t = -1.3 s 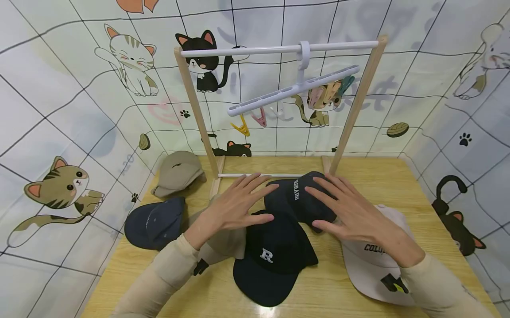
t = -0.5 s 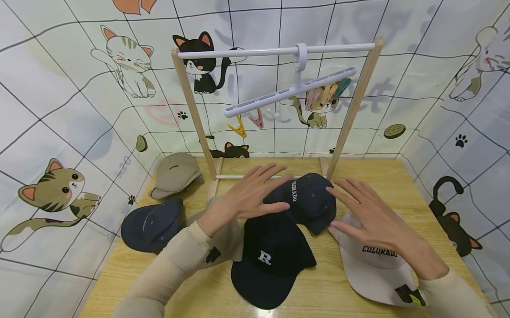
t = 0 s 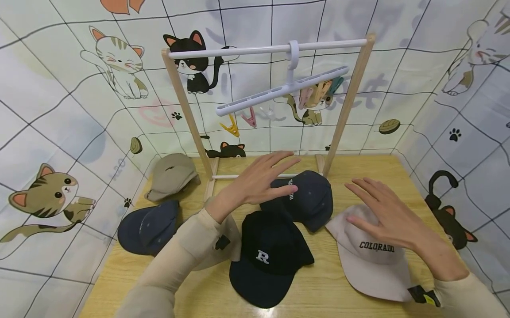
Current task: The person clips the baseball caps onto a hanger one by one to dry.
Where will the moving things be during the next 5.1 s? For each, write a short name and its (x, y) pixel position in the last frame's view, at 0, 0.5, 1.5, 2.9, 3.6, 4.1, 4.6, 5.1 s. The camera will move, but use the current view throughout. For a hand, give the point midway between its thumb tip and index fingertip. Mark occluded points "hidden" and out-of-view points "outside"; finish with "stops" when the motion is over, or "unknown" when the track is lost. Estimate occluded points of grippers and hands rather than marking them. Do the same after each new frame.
left hand: (301, 174) (308, 163) (327, 143) (343, 106) (339, 93) (333, 88) (330, 87) (332, 83)
right hand: (349, 203) (370, 202) (378, 207) (376, 215) stops

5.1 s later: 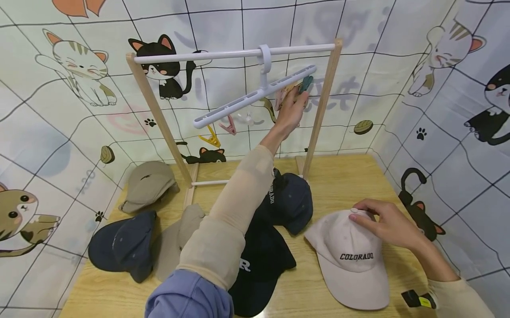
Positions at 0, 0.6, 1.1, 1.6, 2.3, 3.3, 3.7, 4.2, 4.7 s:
pale pink COLORADO cap: (350, 256) (350, 257) (350, 258) (350, 258) (342, 251) (332, 222) (330, 202) (324, 188) (319, 176)
lavender hanger with colored clips: (260, 94) (259, 93) (254, 95) (242, 95) (236, 95) (240, 96) (240, 95) (243, 96) (245, 96)
left hand: (306, 87) (308, 90) (310, 92) (307, 96) (302, 107) (305, 116) (306, 118) (309, 117) (312, 116)
right hand: (355, 217) (356, 217) (356, 218) (354, 219) (355, 215) (359, 196) (360, 178) (352, 159) (345, 146)

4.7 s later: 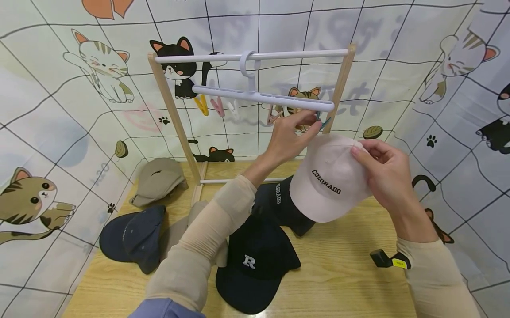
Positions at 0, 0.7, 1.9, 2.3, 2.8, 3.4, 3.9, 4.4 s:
pale pink COLORADO cap: (328, 178) (325, 177) (321, 176) (319, 173) (316, 171) (316, 168) stops
lavender hanger with colored clips: (259, 97) (261, 97) (257, 99) (253, 99) (248, 98) stops
left hand: (323, 119) (334, 119) (322, 128) (319, 123) (315, 116) (313, 110) stops
right hand: (355, 149) (345, 146) (339, 146) (335, 140) (329, 137) (325, 134) (321, 133) (323, 130)

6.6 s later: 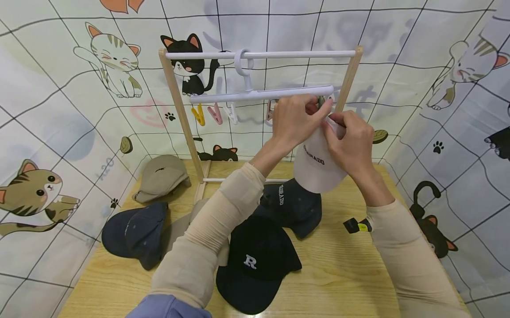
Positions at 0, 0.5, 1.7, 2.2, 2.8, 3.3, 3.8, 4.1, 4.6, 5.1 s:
left hand: (325, 109) (326, 109) (320, 111) (316, 122) (303, 127) (286, 126) (285, 121) (288, 117) (290, 114) (292, 120)
right hand: (331, 120) (330, 118) (324, 128) (325, 140) (326, 158) (326, 177) (323, 186) (323, 187) (318, 189) (316, 192)

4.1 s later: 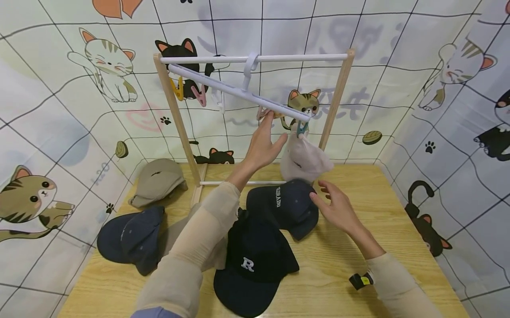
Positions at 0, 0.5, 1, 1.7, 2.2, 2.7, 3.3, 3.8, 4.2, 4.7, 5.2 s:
navy COLORADO cap: (286, 206) (286, 206) (286, 206) (286, 206) (281, 209) (294, 210) (307, 211) (315, 209) (319, 209) (314, 203) (301, 194)
left hand: (283, 119) (284, 117) (287, 123) (287, 123) (288, 123) (287, 124) (283, 127) (283, 128) (285, 127) (289, 127) (295, 127)
right hand: (318, 188) (314, 190) (312, 193) (307, 196) (309, 197) (314, 190) (316, 185) (314, 179) (316, 178) (320, 175) (306, 165)

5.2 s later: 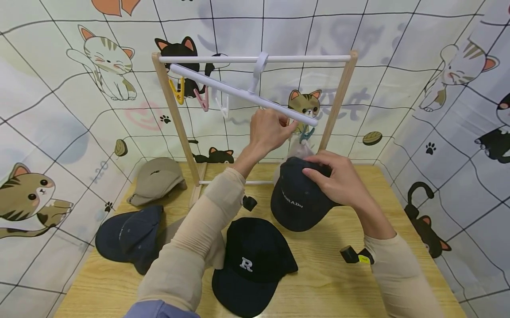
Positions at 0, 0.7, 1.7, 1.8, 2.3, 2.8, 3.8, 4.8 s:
navy COLORADO cap: (300, 195) (289, 186) (286, 179) stops
right hand: (306, 166) (294, 156) (292, 152) (291, 152) (289, 150) (290, 148) (290, 146) (293, 142)

